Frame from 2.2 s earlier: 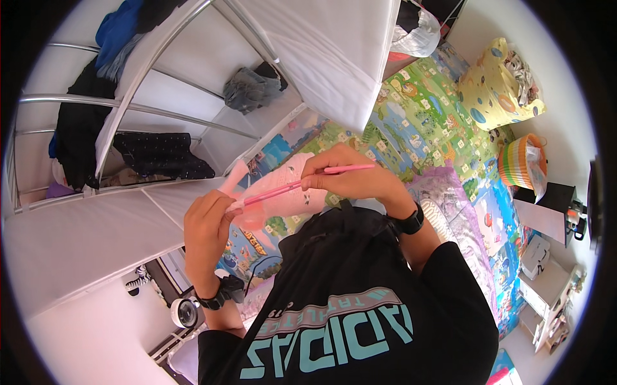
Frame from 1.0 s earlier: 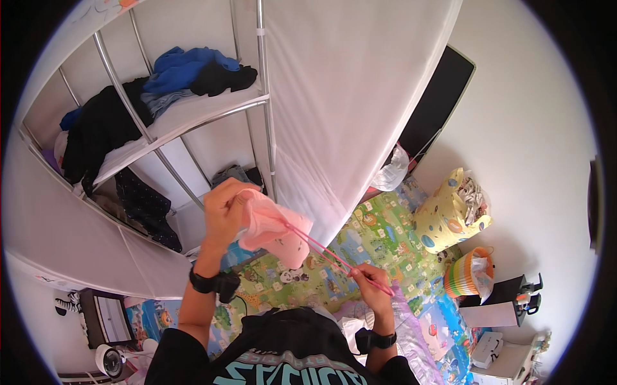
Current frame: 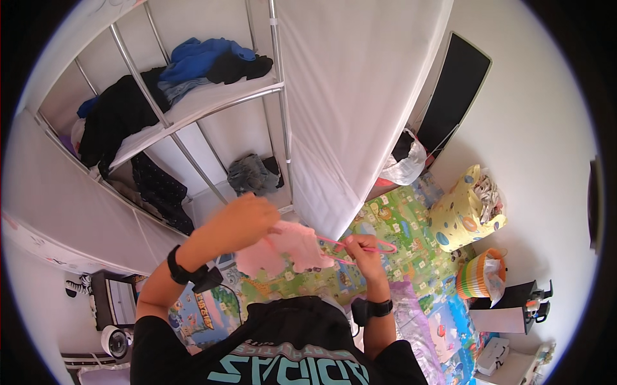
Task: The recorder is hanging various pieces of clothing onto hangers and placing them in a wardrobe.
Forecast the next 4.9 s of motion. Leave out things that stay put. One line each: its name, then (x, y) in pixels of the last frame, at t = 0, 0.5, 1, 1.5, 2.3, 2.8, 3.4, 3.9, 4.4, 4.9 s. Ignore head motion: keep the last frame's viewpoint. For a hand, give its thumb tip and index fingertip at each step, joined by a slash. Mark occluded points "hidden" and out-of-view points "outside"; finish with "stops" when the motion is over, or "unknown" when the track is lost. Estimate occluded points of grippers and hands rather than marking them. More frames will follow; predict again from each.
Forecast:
pink knitted top: (283, 248) (300, 261) (244, 251) (277, 255) (281, 253) (269, 247) (277, 249) (313, 258) (273, 255) (229, 219)
bright pink plastic hanger: (333, 244) (321, 222) (254, 189) (253, 225) (315, 223) (339, 233) (337, 236) (342, 238) (317, 224) (193, 207)
left hand: (278, 234)/(270, 224) (286, 248)/(279, 245) (207, 221)/(199, 233) (186, 259)/(184, 251) (247, 247)/(243, 235) (195, 226)/(196, 229) (231, 243)/(232, 229) (292, 255)/(290, 248) (232, 259)/(226, 248) (215, 245)/(215, 240)
right hand: (344, 239)/(337, 247) (324, 224)/(329, 216) (291, 270)/(291, 264) (356, 223)/(359, 216) (345, 223)/(336, 213) (366, 237)/(353, 231) (343, 241)/(337, 238) (346, 245)/(338, 246) (318, 237)/(316, 234) (197, 225)/(199, 212)

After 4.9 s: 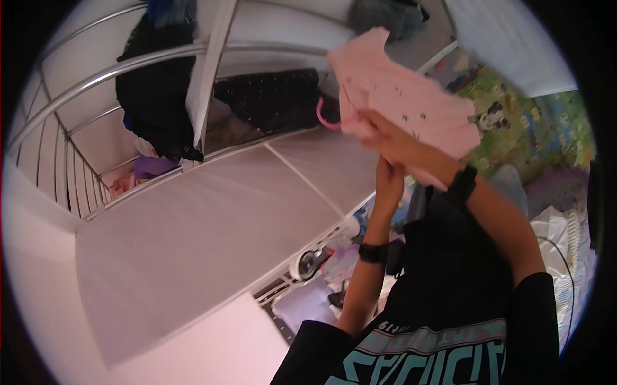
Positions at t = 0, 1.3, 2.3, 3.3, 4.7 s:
pink knitted top: (405, 104) (266, 85) (281, 94) hidden hidden
bright pink plastic hanger: (345, 119) (207, 97) (213, 98) hidden hidden
yellow floral garment: hidden hidden hidden (493, 329) (500, 316)
left hand: (402, 157)/(398, 146) (228, 114)/(234, 111) (297, 130)/(296, 131) (529, 221)/(526, 219) (469, 193)/(466, 187)
right hand: (365, 145)/(357, 119) (252, 122)/(246, 109) (520, 197)/(519, 196) (392, 224)/(390, 220) (497, 338)/(495, 337)

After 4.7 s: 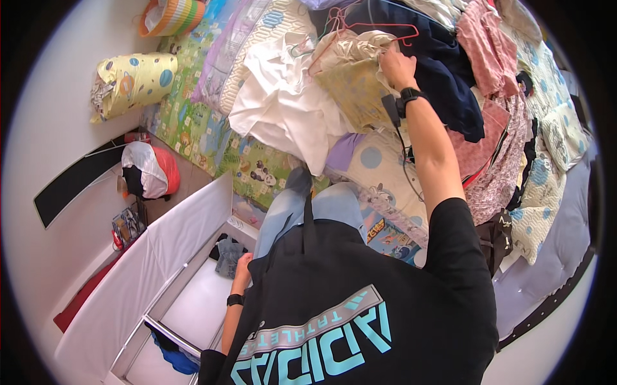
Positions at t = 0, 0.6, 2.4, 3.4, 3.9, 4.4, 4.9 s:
yellow floral garment: (359, 89) (351, 137) (296, 93) (290, 153) (283, 153) (209, 167) (157, 160)
pale pink thin hanger: hidden (373, 168) (451, 113) (426, 124) (448, 134) (401, 194) (236, 161)
left hand: (253, 256)/(255, 255) (244, 180)/(249, 183) (264, 112)/(264, 94) (220, 120)/(241, 103) (177, 131)/(193, 127) (146, 156)/(154, 144) (174, 165)/(165, 141)
right hand: (382, 55)/(389, 57) (367, 192)/(369, 196) (414, 186)/(417, 201) (430, 154)/(414, 154) (444, 160)/(439, 156) (376, 167)/(373, 164) (257, 170)/(264, 176)

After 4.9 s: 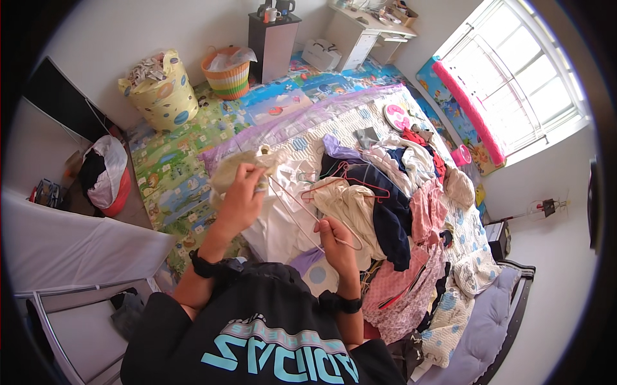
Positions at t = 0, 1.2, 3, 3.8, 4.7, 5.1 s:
yellow floral garment: (241, 173) (374, 195) (334, 242) (313, 241) (263, 200) (168, 175)
pale pink thin hanger: (307, 214) (406, 220) (346, 249) (325, 220) (248, 168) (144, 161)
left hand: (261, 187)/(266, 169) (331, 243)/(331, 228) (286, 232)/(292, 226) (316, 200)/(313, 196) (215, 203)/(219, 211) (168, 205)/(167, 193)
right hand: (322, 223)/(317, 231) (404, 239)/(393, 240) (400, 232)/(396, 246) (354, 229)/(351, 216) (300, 214)/(297, 211) (186, 231)/(183, 216)

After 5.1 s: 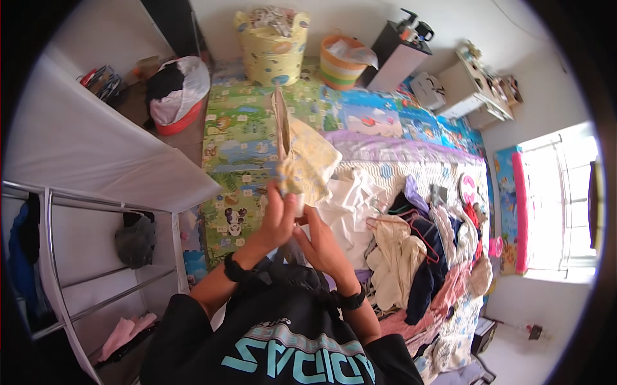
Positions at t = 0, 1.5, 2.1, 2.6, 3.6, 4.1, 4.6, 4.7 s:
pink knitted top: (125, 334) (125, 334) (125, 334) (125, 334) (121, 349) (107, 351) (92, 337) (92, 340)
yellow floral garment: (304, 162) (271, 259) (201, 285) (157, 307) (132, 294) (125, 318) (117, 323) (119, 323)
pale pink thin hanger: (281, 130) (302, 250) (174, 267) (156, 310) (127, 314) (113, 345) (98, 357) (98, 357)
left hand: (291, 195)/(290, 177) (197, 267)/(199, 258) (147, 313)/(152, 315) (151, 340)/(161, 344) (123, 356)/(128, 355) (129, 365)/(133, 364) (101, 355)/(105, 348) (104, 353)/(108, 348)
right hand: (297, 229)/(298, 211) (343, 245)/(351, 239) (245, 230)/(230, 228) (173, 283)/(156, 276) (143, 313)/(146, 314) (131, 350)/(132, 347) (116, 358)/(117, 359) (119, 358)/(121, 358)

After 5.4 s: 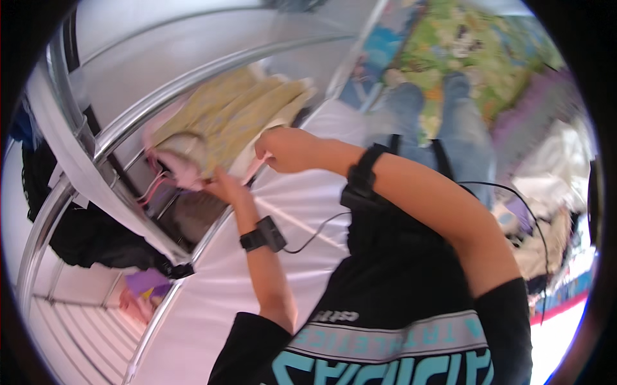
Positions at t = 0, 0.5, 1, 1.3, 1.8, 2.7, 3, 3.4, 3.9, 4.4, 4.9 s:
cream drawstring pants: (540, 245) (540, 245) (540, 245) (540, 245) (540, 245) (522, 239) (526, 238) (530, 282) (535, 311) (521, 328) (517, 329)
red wire hanger: hidden (557, 246) (557, 246) (557, 246) (557, 246) (525, 231) (524, 238) (527, 284) (501, 351) (514, 337) (516, 329)
left hand: (216, 165)/(203, 168) (376, 83)/(376, 82) (532, 55)/(528, 58) (553, 130)/(549, 127) (552, 236)/(553, 233) (503, 237)/(504, 233) (500, 237)/(502, 234) (511, 281)/(509, 284) (531, 313)/(534, 302) (495, 345)/(498, 340) (503, 340)/(501, 337)
right hand: (270, 160)/(266, 157) (516, 115)/(511, 117) (518, 200)/(517, 194) (433, 195)/(432, 192) (460, 207)/(461, 200) (489, 262)/(484, 255) (508, 248)/(503, 243) (509, 296)/(509, 293) (483, 351)/(486, 348) (497, 331)/(499, 330) (495, 329)/(496, 327)

